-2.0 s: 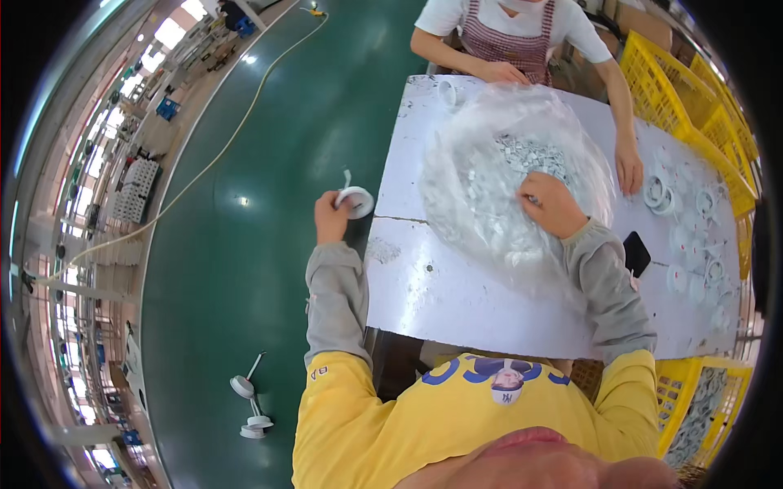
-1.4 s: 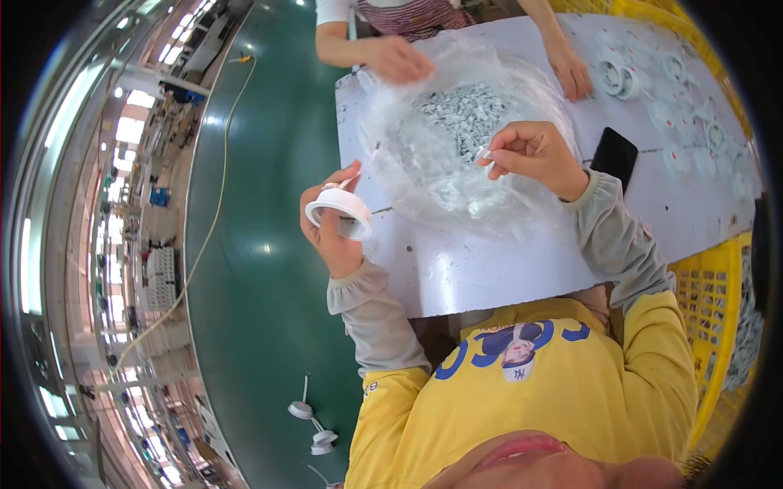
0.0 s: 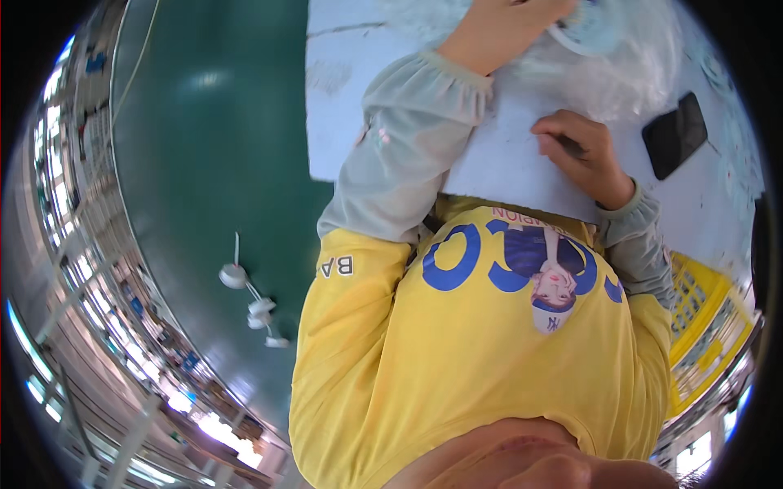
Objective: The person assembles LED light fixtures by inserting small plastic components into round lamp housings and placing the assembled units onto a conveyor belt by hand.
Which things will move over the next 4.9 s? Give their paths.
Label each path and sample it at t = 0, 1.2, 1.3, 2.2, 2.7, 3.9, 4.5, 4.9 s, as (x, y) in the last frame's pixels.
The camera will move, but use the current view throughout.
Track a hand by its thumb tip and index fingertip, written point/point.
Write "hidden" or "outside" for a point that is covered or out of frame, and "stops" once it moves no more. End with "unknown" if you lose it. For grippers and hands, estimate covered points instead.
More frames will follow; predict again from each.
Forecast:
round white LED lamp housing with wire: (587, 24) (507, 78) (526, 77) (624, 81) (578, 31) (598, 104) (585, 114) (595, 98)
small white plastic clip: hidden hidden hidden hidden (678, 70) hidden hidden (650, 67)
left hand: outside (488, 18)/(480, 58) (507, 17)/(497, 56) (610, 41)/(586, 15) (564, 35)/(576, 4) (606, 94)/(606, 83) (584, 103)/(597, 94) (593, 91)/(602, 72)
right hand: (545, 142)/(541, 134) (465, 212)/(457, 205) (462, 230)/(452, 222) (630, 96)/(631, 82) (687, 91)/(681, 76) (624, 94)/(621, 85) (604, 71)/(588, 74) (663, 76)/(648, 64)

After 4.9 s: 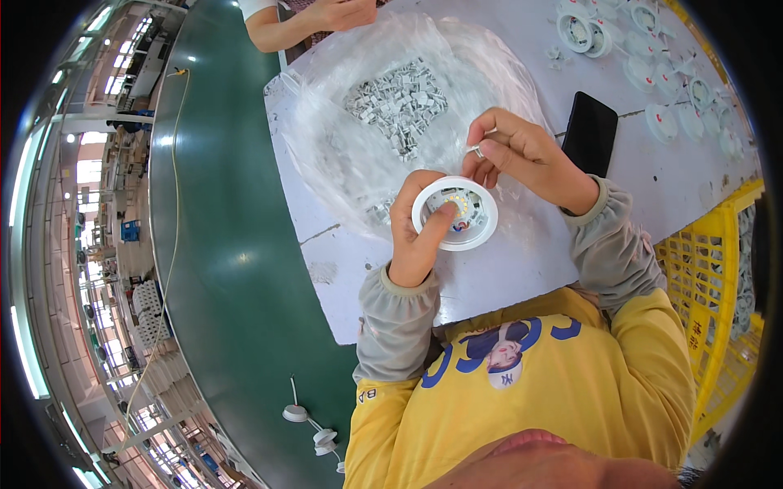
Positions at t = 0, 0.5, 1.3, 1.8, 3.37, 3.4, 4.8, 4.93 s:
round white LED lamp housing with wire: (455, 213) (463, 208) (476, 209) (478, 212) (472, 189) (472, 189) stops
small white plastic clip: (475, 150) (478, 156) (473, 163) (476, 170) hidden hidden hidden (506, 154)
left hand: (451, 209)/(451, 188) (454, 198)/(456, 189) (472, 197)/(472, 193) (474, 197)/(465, 173) (468, 184)/(468, 179) stops
right hand: (486, 146)/(475, 147) (488, 145)/(474, 150) (486, 165)/(479, 158) (488, 174)/(484, 167) (515, 201)/(480, 166) (515, 203)/(480, 165) (513, 160)/(509, 152) (509, 147)/(501, 145)

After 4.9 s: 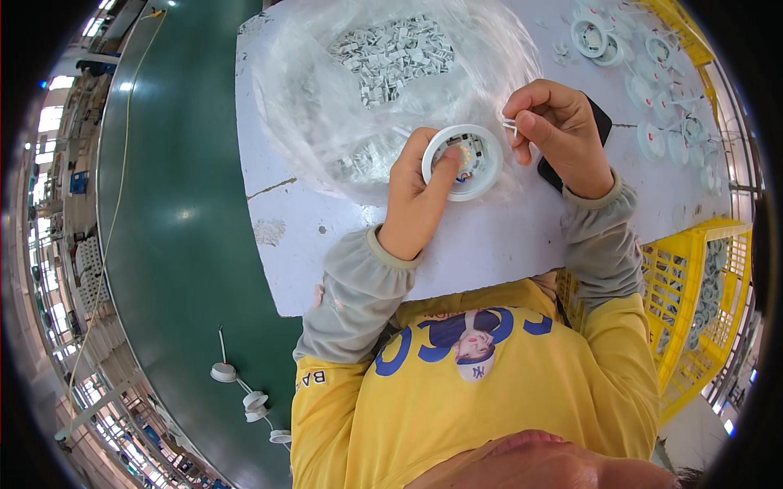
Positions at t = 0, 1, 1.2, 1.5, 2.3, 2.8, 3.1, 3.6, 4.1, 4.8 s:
round white LED lamp housing with wire: (462, 163) (464, 171) (467, 178) (465, 178) (476, 180) (476, 182) (476, 181) (478, 180) (476, 181) (470, 180)
small white plastic clip: (510, 126) (466, 123) (467, 124) (464, 127) (463, 132) hidden hidden hidden hidden hidden
left hand: (457, 154)/(463, 148) (458, 157)/(448, 130) (469, 164)/(455, 133) (463, 163)/(443, 134) (472, 168)/(458, 142) (473, 171)/(462, 148) (469, 169)/(457, 150) (470, 175)/(466, 153) (447, 153)/(460, 156) (445, 148)/(456, 162)
right hand: (516, 119)/(506, 116) (483, 135)/(482, 125) (484, 135)/(482, 125) (483, 140)/(479, 126) (483, 150)/(478, 136) (488, 147)/(481, 134) (498, 155)/(482, 124) (485, 168)/(473, 132) (478, 166)/(474, 136) (474, 165)/(475, 140)

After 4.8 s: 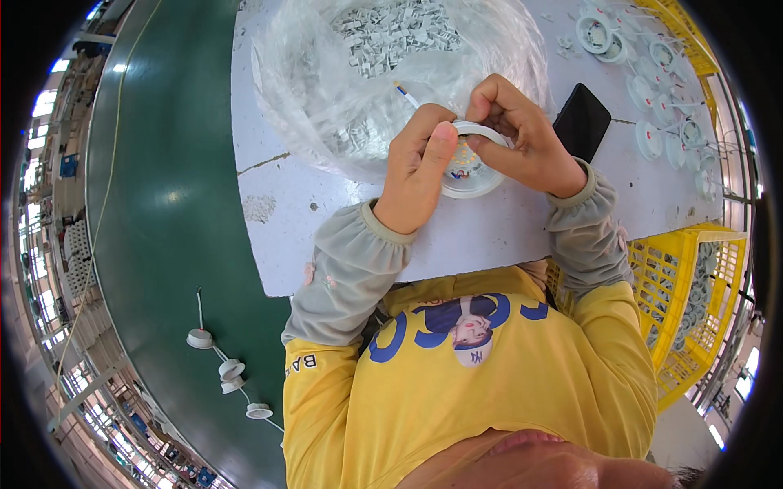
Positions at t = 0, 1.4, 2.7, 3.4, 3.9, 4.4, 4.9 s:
round white LED lamp housing with wire: (471, 159) (428, 189) (424, 179) (432, 190) (445, 194) hidden hidden
left hand: (449, 125)/(458, 140) (364, 132)/(435, 166) (346, 130)/(431, 133) (340, 139)/(435, 135) (382, 125)/(459, 126) (450, 134)/(470, 128) (249, 191)/(271, 178)
right hand: (476, 145)/(478, 120) (482, 185)/(458, 144) (480, 204)/(483, 177) (484, 186)/(480, 160) (498, 262)/(507, 149) (720, 175)/(730, 165) (700, 122)/(701, 103)

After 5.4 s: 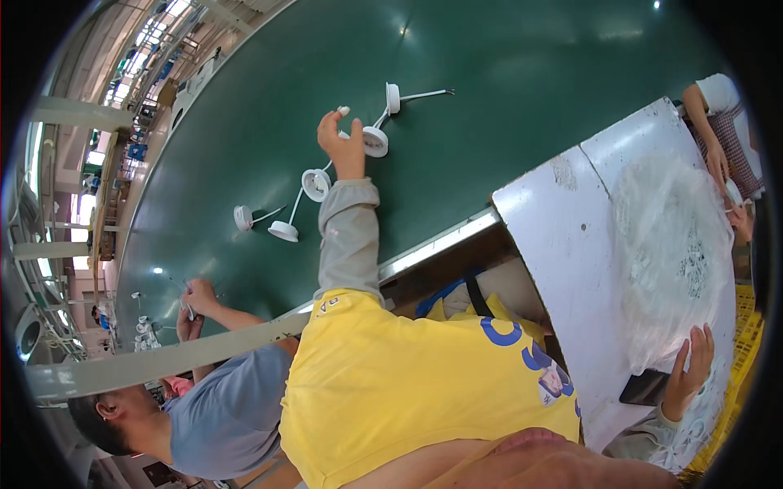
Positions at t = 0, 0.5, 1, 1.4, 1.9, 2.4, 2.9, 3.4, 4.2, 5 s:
round white LED lamp housing with wire: (393, 98) (446, 72) (580, 38) stops
round white LED lamp housing with wire: (374, 142) (444, 111) (587, 113) stops
round white LED lamp housing with wire: (344, 142) (490, 119) (611, 124) stops
round white LED lamp housing with wire: (316, 185) (316, 185) (316, 185) (316, 185) (316, 185) (316, 185) (316, 185) (316, 185) (391, 183) (471, 170)
round white LED lamp housing with wire: (284, 231) (284, 231) (284, 231) (284, 231) (284, 231) (284, 231) (284, 231) (284, 231) (284, 231) (330, 172)
round white LED lamp housing with wire: (243, 218) (243, 218) (243, 218) (243, 218) (243, 218) (243, 218) (256, 152) (314, 126) (409, 140) (460, 102)
left hand: (356, 122)/(342, 113) (445, 80)/(437, 75) (540, 89)/(535, 74) (293, 157)/(277, 149) (265, 202)/(249, 202) (262, 213)/(240, 230) (262, 187)/(233, 210) (307, 146)/(298, 143) (390, 133)/(394, 134) (339, 166)/(328, 165)
right hand: (694, 346)/(698, 330) (682, 350)/(686, 341) (685, 353)/(689, 340) (689, 314)/(689, 302) (699, 256)/(697, 243) (679, 242)/(681, 235) (681, 249)/(681, 242) (671, 253)/(673, 247) (683, 267)/(681, 254) (677, 284)/(687, 262)

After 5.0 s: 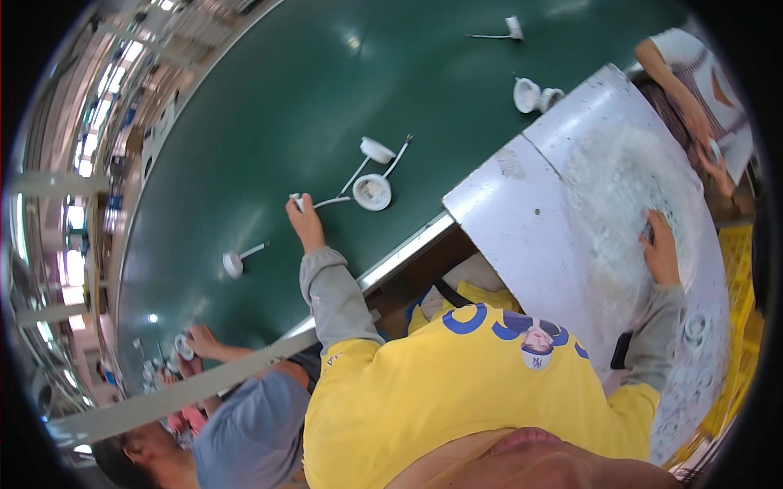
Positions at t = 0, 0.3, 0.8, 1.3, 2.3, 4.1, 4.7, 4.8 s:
round white LED lamp housing with wire: (298, 203) (334, 165) (554, 133) (639, 248) (633, 266) (621, 276) (622, 293) (623, 297)
small white plastic clip: hidden hidden (658, 245) (630, 278) hidden (653, 297) (643, 285) (642, 285)
left hand: (305, 195)/(296, 196) (342, 156)/(329, 153) (523, 104)/(551, 80) (634, 200)/(649, 234) (629, 218)/(638, 241) (621, 269)/(628, 262) (630, 287)/(631, 279) (635, 290)/(638, 278)
right hand: (645, 236)/(650, 213) (641, 232)/(643, 225) (656, 254)/(654, 244) (628, 286)/(623, 281) (625, 316)/(629, 319) (646, 306)/(653, 309) (642, 297)/(645, 293) (641, 298)/(644, 294)

